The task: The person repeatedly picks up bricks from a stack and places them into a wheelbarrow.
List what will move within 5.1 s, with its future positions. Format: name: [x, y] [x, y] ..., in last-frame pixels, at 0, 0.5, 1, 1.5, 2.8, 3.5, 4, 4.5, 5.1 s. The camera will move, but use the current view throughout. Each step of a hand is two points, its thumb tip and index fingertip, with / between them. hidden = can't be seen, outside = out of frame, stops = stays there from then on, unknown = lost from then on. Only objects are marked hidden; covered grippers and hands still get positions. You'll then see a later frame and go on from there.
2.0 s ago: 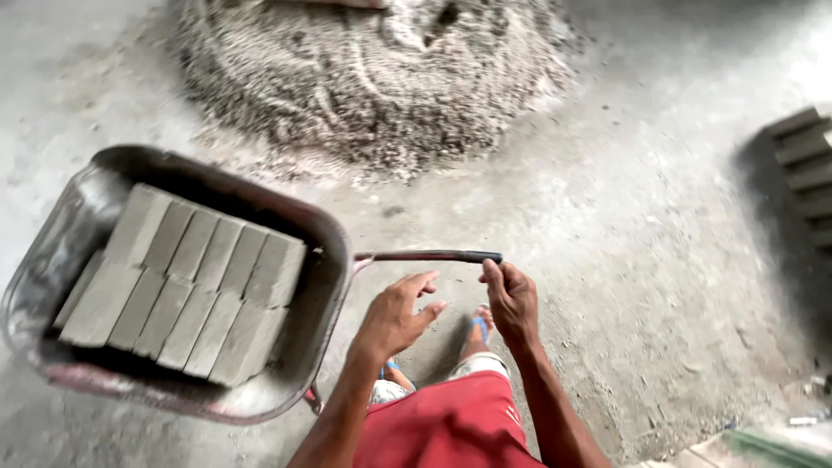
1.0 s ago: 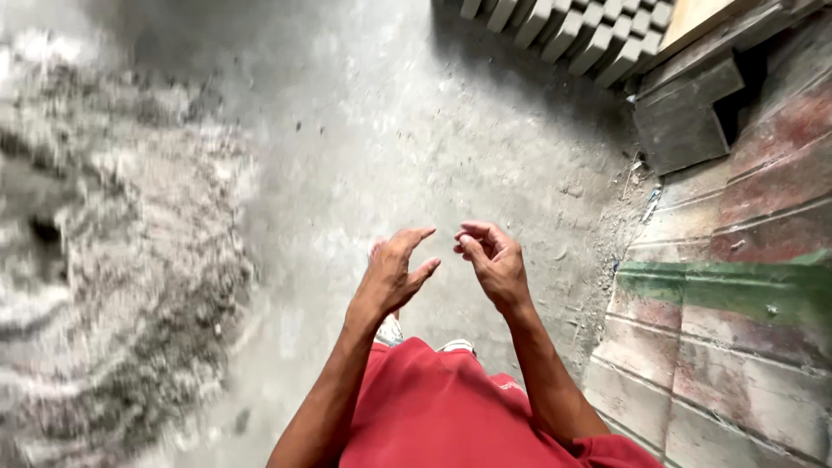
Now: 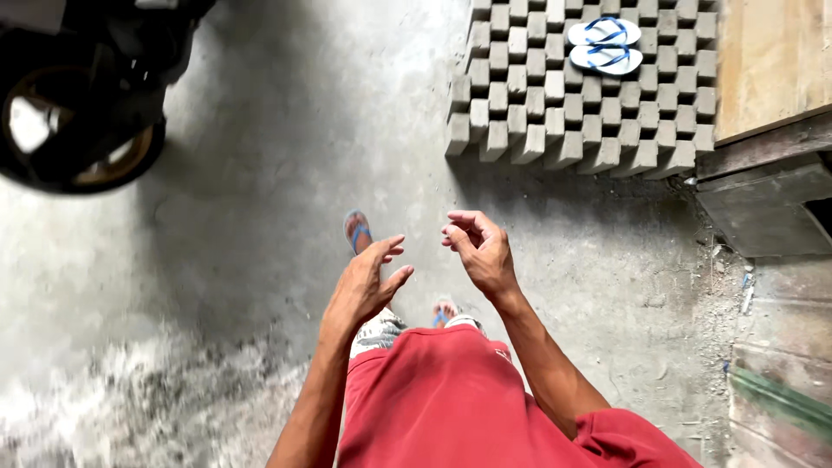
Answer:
gray concrete brick: [459, 95] [459, 95] [459, 95] [459, 95] [499, 101] [577, 361] outside outside outside
left hand: [409, 272]/[405, 237] [397, 72]/[409, 55] [441, 51]/[447, 40] [453, 113]/[468, 76] [478, 69]/[538, 102] [585, 331]/[604, 378] outside outside outside
right hand: [449, 229]/[448, 217] [429, 55]/[437, 56] [472, 55]/[474, 62] [463, 105]/[463, 106] [485, 69]/[512, 97] [569, 356]/[594, 392] outside outside outside

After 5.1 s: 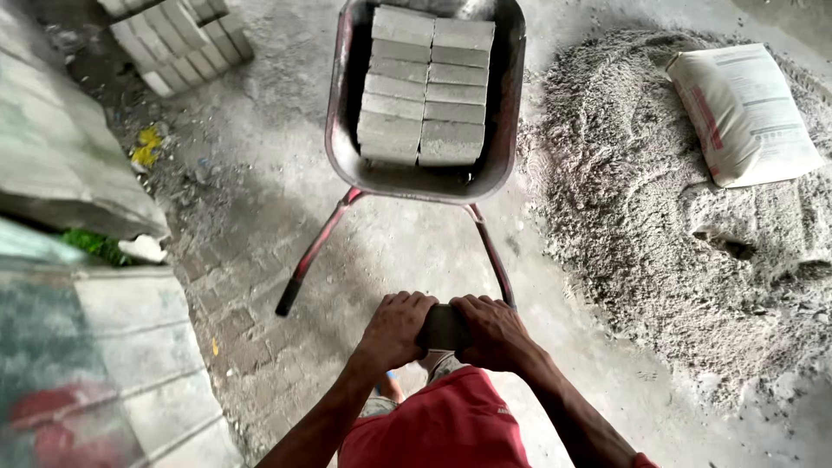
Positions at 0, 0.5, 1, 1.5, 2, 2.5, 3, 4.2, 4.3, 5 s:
gray concrete brick: [442, 326] [437, 155] [444, 23] outside outside [467, 19] [459, 27] [459, 33] [461, 20] [461, 20]
left hand: [424, 348]/[434, 305] [420, 180]/[431, 147] [426, 45]/[441, 15] outside [457, 12]/outside [455, 40]/[461, 22] [444, 18]/[443, 19] [388, 21]/[374, 43] [388, 4]/[375, 2] [519, 108]/[533, 98]
right hand: [460, 358]/[451, 307] [451, 176]/[449, 146] [456, 47]/[455, 21] outside [477, 7]/outside [476, 35]/[475, 25] [468, 35]/[468, 34] [482, 29]/[492, 49] [487, 13]/[498, 24] [519, 99]/[501, 100]

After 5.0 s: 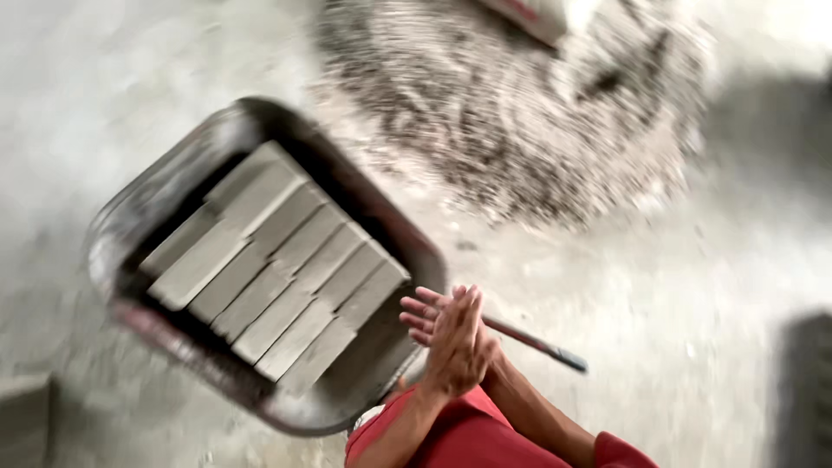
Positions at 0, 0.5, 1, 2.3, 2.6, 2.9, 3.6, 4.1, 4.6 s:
left hand: [495, 338]/[479, 293] [806, 426]/[781, 411] outside outside outside outside outside outside outside
right hand: [455, 289]/[428, 288] [720, 433]/[731, 423] outside outside outside outside outside outside outside

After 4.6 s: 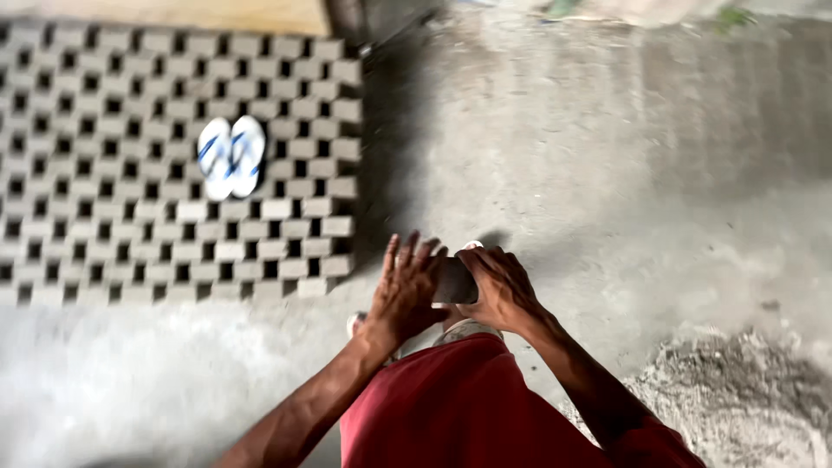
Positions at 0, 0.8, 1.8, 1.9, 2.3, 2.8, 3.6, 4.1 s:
gray concrete brick: [451, 279] [747, 160] outside outside outside outside outside outside
left hand: [452, 320]/[445, 251] [742, 145]/[791, 134] outside outside outside outside outside outside
right hand: [455, 304]/[457, 256] [786, 156]/[822, 133] outside outside outside outside outside outside

